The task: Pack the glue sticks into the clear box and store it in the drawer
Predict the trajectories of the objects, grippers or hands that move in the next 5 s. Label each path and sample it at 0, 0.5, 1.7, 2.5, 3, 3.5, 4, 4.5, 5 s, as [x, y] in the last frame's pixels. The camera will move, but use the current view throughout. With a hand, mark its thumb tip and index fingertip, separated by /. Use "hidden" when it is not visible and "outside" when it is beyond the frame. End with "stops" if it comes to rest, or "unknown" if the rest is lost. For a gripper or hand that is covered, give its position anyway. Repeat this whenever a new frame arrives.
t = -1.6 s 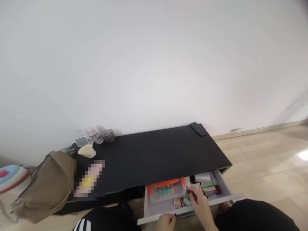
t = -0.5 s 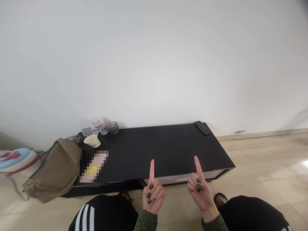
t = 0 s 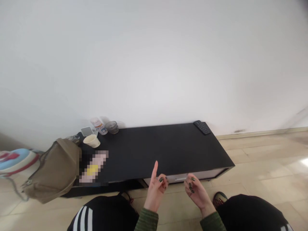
white drawer: [185, 177] [184, 178] [189, 201] [165, 188] [177, 168] stops
clear box with orange latches: hidden hidden [167, 195] [199, 182] [171, 152] [169, 148] [171, 149] [164, 142] [159, 141]
clear lid with orange handle: hidden hidden [167, 190] [197, 175] [171, 145] [168, 143] [171, 145] [188, 128] [190, 131]
left hand: [162, 179]/[157, 164] [168, 190]/[168, 173] unknown
right hand: [190, 179]/[187, 174] [184, 179]/[187, 180] [181, 189]/[184, 189] [216, 172]/[215, 170] [186, 144]/[186, 144] [185, 139]/[184, 143] [181, 136]/[180, 133] [204, 126]/[208, 123] [193, 141]/[189, 142]

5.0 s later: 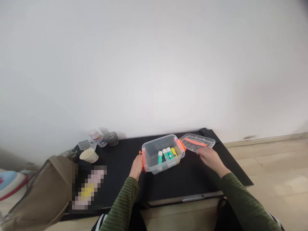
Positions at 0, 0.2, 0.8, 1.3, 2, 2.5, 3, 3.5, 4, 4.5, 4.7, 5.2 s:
clear box with orange latches: [163, 154] [162, 155] [161, 155] [156, 154] stops
green glue stick: [160, 157] [160, 157] [160, 157] [160, 157] [160, 157] [160, 157] [160, 157] [160, 157] [157, 154] [154, 151] [173, 151] [184, 174]
green glue stick: [166, 155] [166, 155] [158, 151] [153, 149] [178, 170] [191, 160] stops
green glue stick: [170, 153] [170, 153] [161, 148] [155, 145] [180, 166] [193, 157] [188, 155] [191, 154] stops
yellow glue stick: [174, 152] [174, 152] [174, 152] [174, 152] [174, 152] [174, 152] [174, 152] [167, 149] [161, 146] [155, 144] [169, 143] [182, 165]
white glue cap: hidden hidden hidden hidden [173, 161] [182, 165] [184, 163] [186, 164] stops
white glue cap: hidden hidden hidden hidden hidden hidden hidden hidden hidden [151, 149] [170, 148] hidden
yellow glue cap: hidden hidden hidden hidden hidden hidden hidden hidden hidden hidden [168, 142] [179, 164]
left hand: [144, 155]/[146, 159] [143, 154]/[145, 160] [145, 162]/[146, 151] [143, 160]/[146, 149] [176, 165]/[176, 165] [183, 172]/[180, 166] [181, 171]/[183, 160] unknown

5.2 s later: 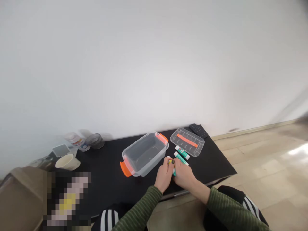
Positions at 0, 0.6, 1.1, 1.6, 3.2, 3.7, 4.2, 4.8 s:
green glue stick: [174, 171] [182, 174] [198, 154] [188, 166] hidden [186, 164] [186, 164] [183, 162]
yellow glue stick: [172, 163] [178, 167] hidden hidden hidden [190, 162] [188, 161] [184, 157]
left hand: [172, 163]/[173, 162] [176, 166]/[177, 166] [172, 167]/[171, 164] [171, 166]/[173, 162] [162, 156]/[166, 174] [162, 157]/[165, 172] [168, 167]/[168, 165] [168, 167]/[167, 166]
right hand: [176, 174]/[173, 163] [184, 176]/[176, 164] [195, 157]/[196, 150] [186, 167]/[188, 161] unknown

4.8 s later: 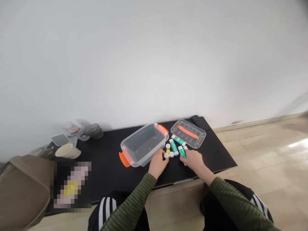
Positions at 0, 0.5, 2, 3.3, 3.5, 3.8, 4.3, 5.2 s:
green glue stick: [174, 147] [174, 147] [174, 147] [169, 146] [168, 146] [172, 143] [175, 155] [177, 159]
white glue cap: [166, 155] [170, 151] [178, 146] hidden hidden hidden [177, 145] [177, 145]
left hand: [167, 158]/[166, 157] [168, 151]/[169, 151] [166, 154]/[170, 151] [170, 162]/[171, 158] [169, 161]/[171, 158] [167, 157]/[168, 154] [168, 149]/[170, 150] [171, 153]/[172, 152]
right hand: [182, 155]/[187, 156] [179, 162]/[182, 162] [184, 155]/[186, 155] [171, 149]/[175, 148] [171, 148]/[175, 148] [176, 146]/[178, 146] [181, 160]/[182, 157] [182, 164]/[179, 158]

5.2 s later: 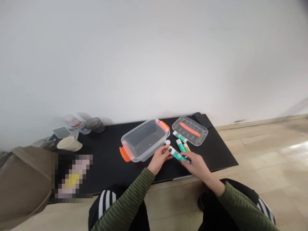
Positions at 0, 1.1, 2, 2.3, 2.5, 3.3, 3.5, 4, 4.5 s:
green glue stick: [180, 157] [179, 147] [175, 150] stops
yellow glue stick: [187, 148] hidden [188, 151] [188, 150] [188, 149] [182, 155] [182, 154] [181, 161] [189, 148]
white glue cap: [171, 150] [175, 142] [172, 142] stops
yellow glue cap: hidden hidden [168, 151] [167, 149] [169, 148] [172, 149] [172, 150] [174, 154] [185, 145]
left hand: [172, 150]/[172, 149] [168, 153]/[170, 147] [167, 153]/[169, 151] [168, 151]/[169, 149] [170, 149]/[169, 148] [173, 149]/[173, 147] [173, 150]/[173, 148] [177, 154]/[177, 151] [168, 150]/[172, 142]
right hand: [183, 161]/[179, 155] [179, 150]/[181, 149] [189, 149]/[191, 150] [189, 151]/[191, 152] [189, 151]/[191, 151] [181, 156]/[180, 153] [181, 156]/[179, 153] [180, 160]/[179, 161] [190, 151]/[191, 150]

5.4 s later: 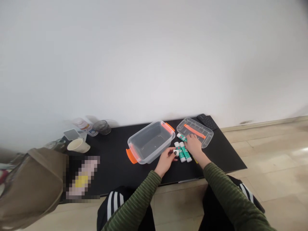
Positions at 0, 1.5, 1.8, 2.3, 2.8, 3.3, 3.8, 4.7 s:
clear box with orange latches: [151, 142] [151, 142] [151, 142] [151, 142] [152, 149] [156, 165] [151, 160] [153, 162]
green glue stick: [183, 138] [187, 153] [186, 155] [179, 158] [162, 153] [145, 165] [144, 169] [144, 169]
yellow glue stick: [196, 160] [196, 160] [196, 160] [196, 160] [196, 160] [196, 160] [196, 160] [193, 153]
white glue cap: [176, 153] [177, 152] [176, 153] [171, 153] [156, 146] [141, 160] [138, 162] [138, 162]
left hand: [177, 152]/[177, 149] [176, 151]/[177, 147] [176, 153]/[176, 147] [149, 143]/[145, 137] [134, 153]/[134, 146] [139, 169]/[139, 158] [136, 164]/[134, 155] [135, 165]/[134, 157]
right hand: [186, 141]/[187, 139] [191, 156]/[185, 151] [191, 157]/[185, 152] [183, 163]/[178, 156] [166, 158]/[163, 151] [148, 170]/[149, 163] [170, 146]/[166, 143] [194, 154]/[195, 152]

